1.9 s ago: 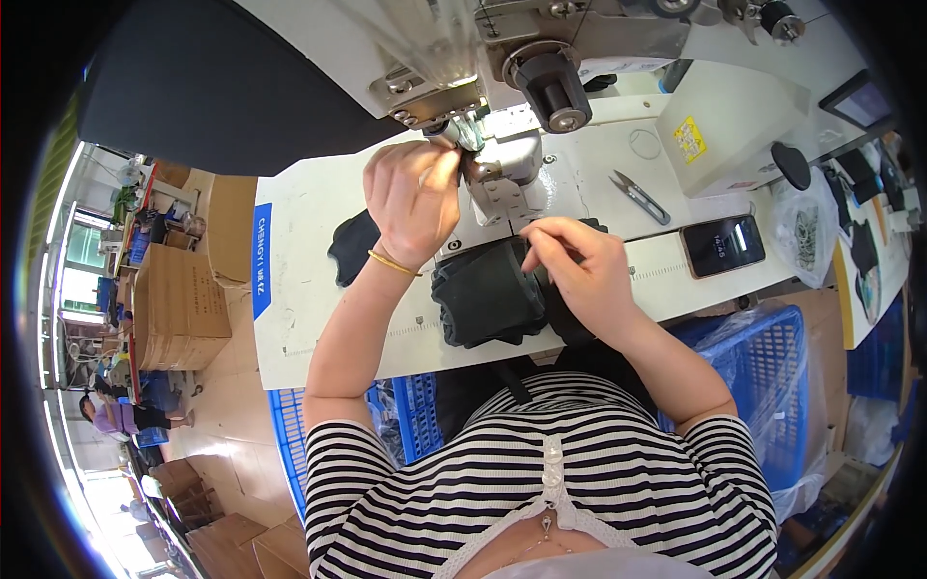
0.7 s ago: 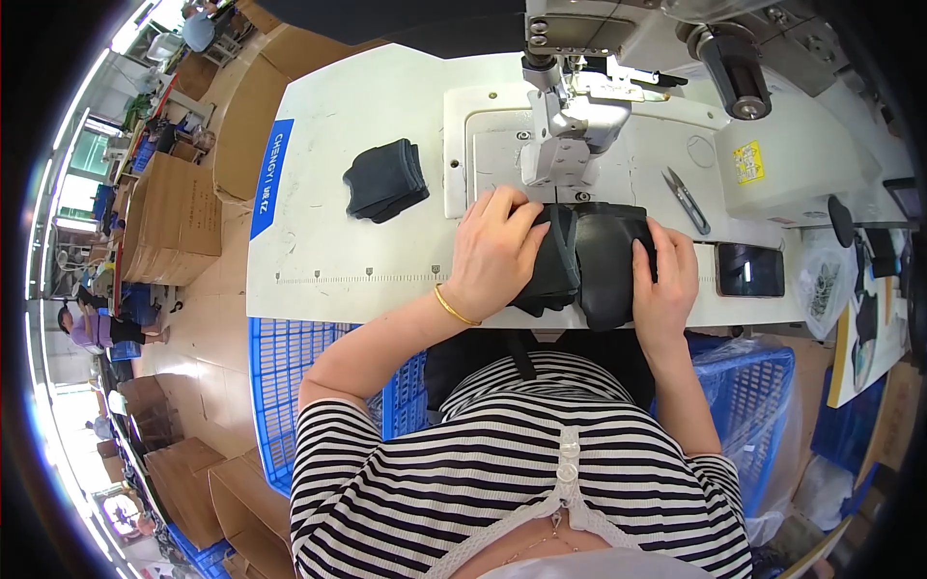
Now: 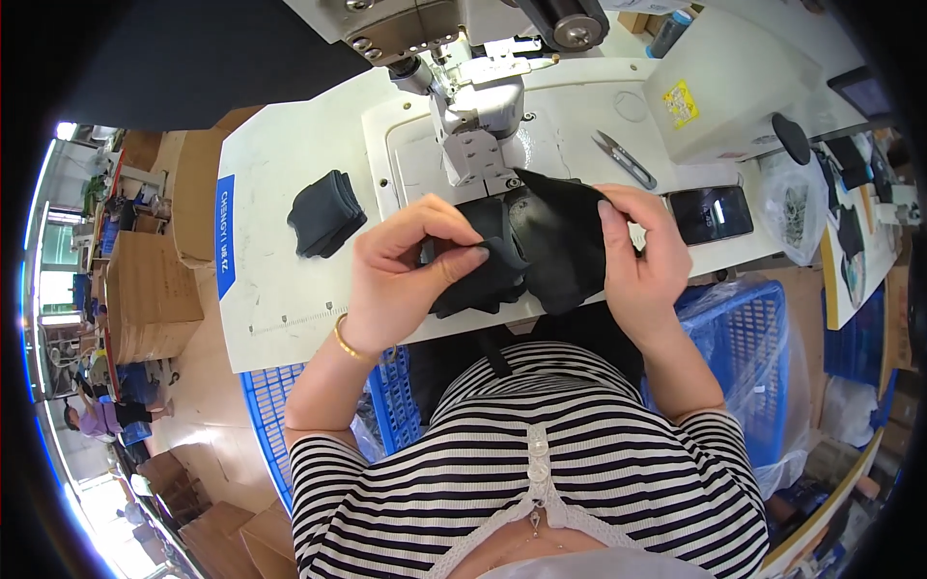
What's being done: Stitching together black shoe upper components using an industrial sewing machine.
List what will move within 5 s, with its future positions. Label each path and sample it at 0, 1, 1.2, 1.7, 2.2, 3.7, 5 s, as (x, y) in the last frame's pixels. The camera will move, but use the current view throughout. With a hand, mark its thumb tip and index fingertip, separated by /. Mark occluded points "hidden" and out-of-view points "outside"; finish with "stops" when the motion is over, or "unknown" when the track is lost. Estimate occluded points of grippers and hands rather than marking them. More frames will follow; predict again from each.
dark fabric shoe upper piece: (481, 261) (492, 254) (492, 254) (469, 221) (443, 193) (437, 169) (423, 144)
left hand: (479, 259)/(475, 244) (492, 221)/(492, 200) (487, 217)/(485, 199) (439, 173)/(436, 157) (431, 132)/(430, 123) (423, 102)/(424, 93) (407, 76)/(413, 57)
right hand: (597, 207)/(607, 195) (523, 230)/(525, 216) (522, 228)/(521, 213) (526, 233)/(524, 219) (503, 202)/(492, 201) (498, 168)/(481, 172) (480, 147)/(464, 157)

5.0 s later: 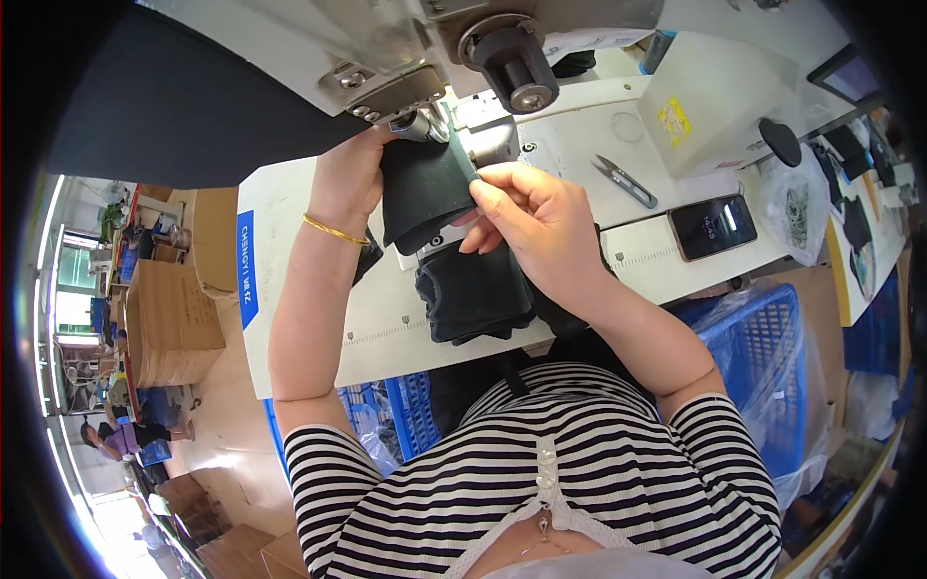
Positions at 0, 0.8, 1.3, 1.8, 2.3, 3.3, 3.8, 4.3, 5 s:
dark fabric shoe upper piece: (427, 185) (446, 170) (441, 170) (442, 168) (439, 167) (437, 145) (435, 151) (432, 157) (436, 161)
left hand: (408, 120)/(413, 101) (449, 200)/(440, 168) (452, 222)/(465, 193) (452, 214)/(473, 197) (447, 222)/(459, 192) (425, 176)/(435, 153) (416, 155)/(431, 140) stops
right hand: (478, 187)/(465, 196) (490, 193)/(472, 190) (489, 194)/(471, 204) (495, 187)/(473, 204) (484, 194)/(479, 216) (471, 188)/(458, 201) (467, 196)/(453, 210) (454, 217)/(443, 232) (468, 230)/(455, 240)

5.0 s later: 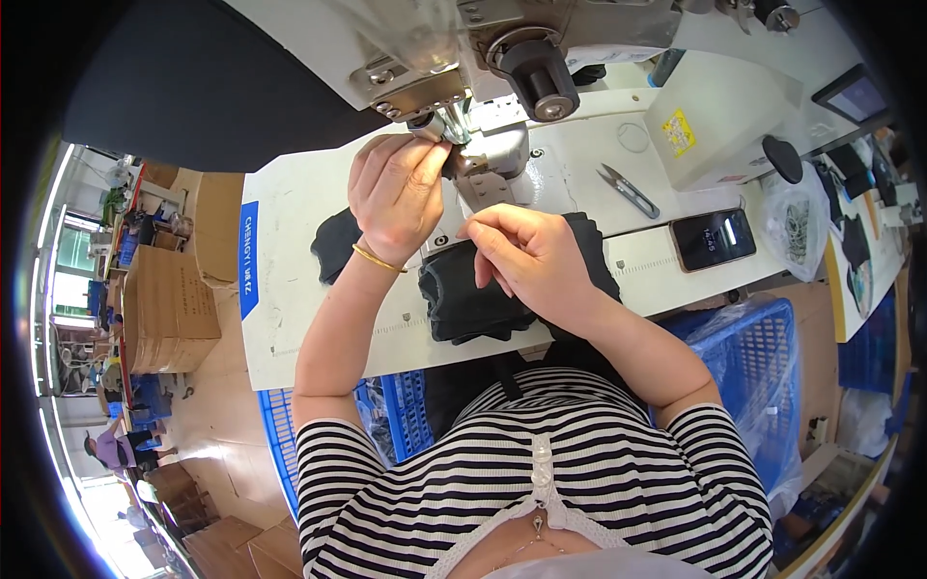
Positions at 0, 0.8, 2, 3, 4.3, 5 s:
dark fabric shoe upper piece: (449, 161) (348, 241) (367, 245) stops
dark fabric shoe upper piece: (472, 294) (472, 294) (484, 293) (486, 286) (461, 239) (445, 208)
left hand: (433, 154)/(440, 145) (336, 262)/(339, 231) (477, 254)/(482, 242) (475, 258)/(470, 246) (441, 190)/(440, 179) (441, 148)/(437, 139)
right hand: (474, 231)/(461, 240) (565, 249)/(592, 208) (604, 228)/(611, 222) (519, 254)/(517, 239) (510, 244)/(504, 240) (504, 200)/(494, 208)

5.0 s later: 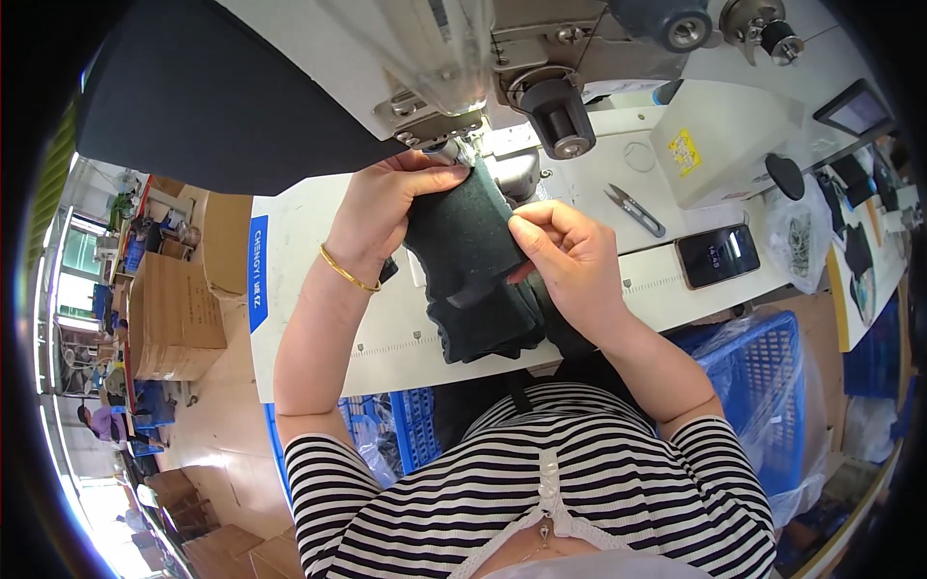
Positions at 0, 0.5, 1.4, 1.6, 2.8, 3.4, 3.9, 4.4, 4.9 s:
dark fabric shoe upper piece: (461, 232) (462, 228) (454, 222) (450, 208) (478, 196) (478, 196) (478, 192) (472, 184) (466, 185)
left hand: (455, 171)/(451, 161) (449, 171)/(450, 154) (440, 157)/(448, 141) (425, 141)/(428, 118) (469, 226)/(488, 212) (474, 240)/(495, 217) (464, 231)/(484, 211) (450, 196)/(467, 182) (442, 178)/(457, 162)
right hand: (517, 223)/(507, 231) (510, 225)/(498, 232) (504, 229)/(492, 231) (499, 213)/(488, 217) (508, 218)/(496, 228) (506, 218)/(504, 232) (503, 211)/(494, 222) (495, 200)/(484, 212) (499, 209)/(491, 222)

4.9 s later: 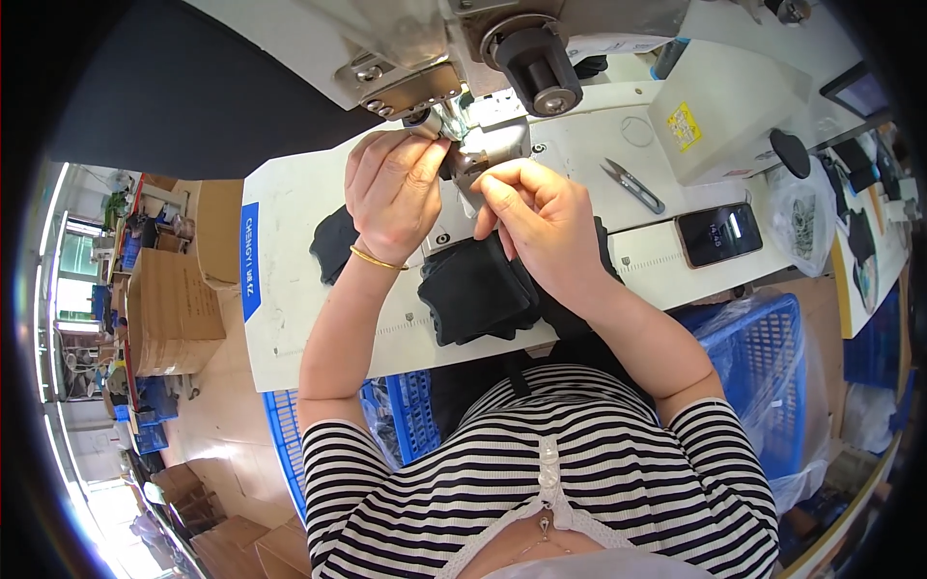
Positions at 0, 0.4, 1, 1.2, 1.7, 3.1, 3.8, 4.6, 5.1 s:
dark fabric shoe upper piece: (448, 158) (443, 161) (428, 158) (416, 155) (280, 211) (344, 244) stops
dark fabric shoe upper piece: (478, 291) (478, 291) (478, 291) (478, 291) (478, 291) (488, 288) (459, 299) (475, 294) (495, 288)
black leather shoe upper piece: (565, 314) (565, 314) (565, 314) (565, 314) (565, 314) (560, 273) (563, 269) (587, 223) (550, 275)
left hand: (427, 155)/(442, 137) (428, 153)/(440, 138) (430, 158)/(413, 128) (423, 162)/(423, 141) (291, 228)/(288, 207) (471, 255)/(476, 237) (459, 232)/(453, 229) (457, 263)/(453, 253) (484, 249)/(482, 243)
right hand: (487, 184)/(479, 198) (485, 192)/(478, 204) (553, 218)/(562, 195) (580, 243)/(604, 210) (584, 244)/(597, 211) (598, 234)/(607, 227) (608, 215)/(606, 202) (627, 208)/(630, 195) (531, 255)/(527, 239)

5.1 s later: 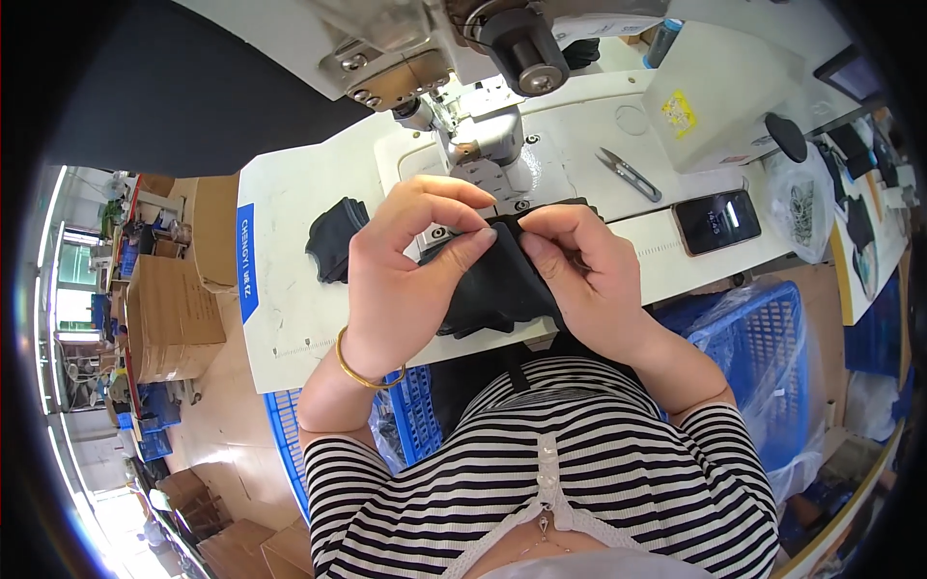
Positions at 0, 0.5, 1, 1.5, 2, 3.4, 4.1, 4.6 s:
dark fabric shoe upper piece: (492, 278) (501, 273) (504, 276) (477, 253) (465, 246) (443, 199) (439, 197) (429, 177)
left hand: (481, 238)/(479, 232) (489, 236)/(481, 226) (503, 233)/(497, 219) (444, 201)/(443, 190) (442, 184)/(438, 173) (424, 130)/(422, 120) (426, 129)/(425, 108) (412, 111)/(418, 87)
right hand: (529, 243)/(524, 227) (525, 248)/(520, 233) (524, 240)/(525, 228) (525, 259)/(526, 237) (518, 243)/(512, 236) (500, 189)/(483, 197) (496, 204)/(484, 207) (483, 177)/(470, 184)

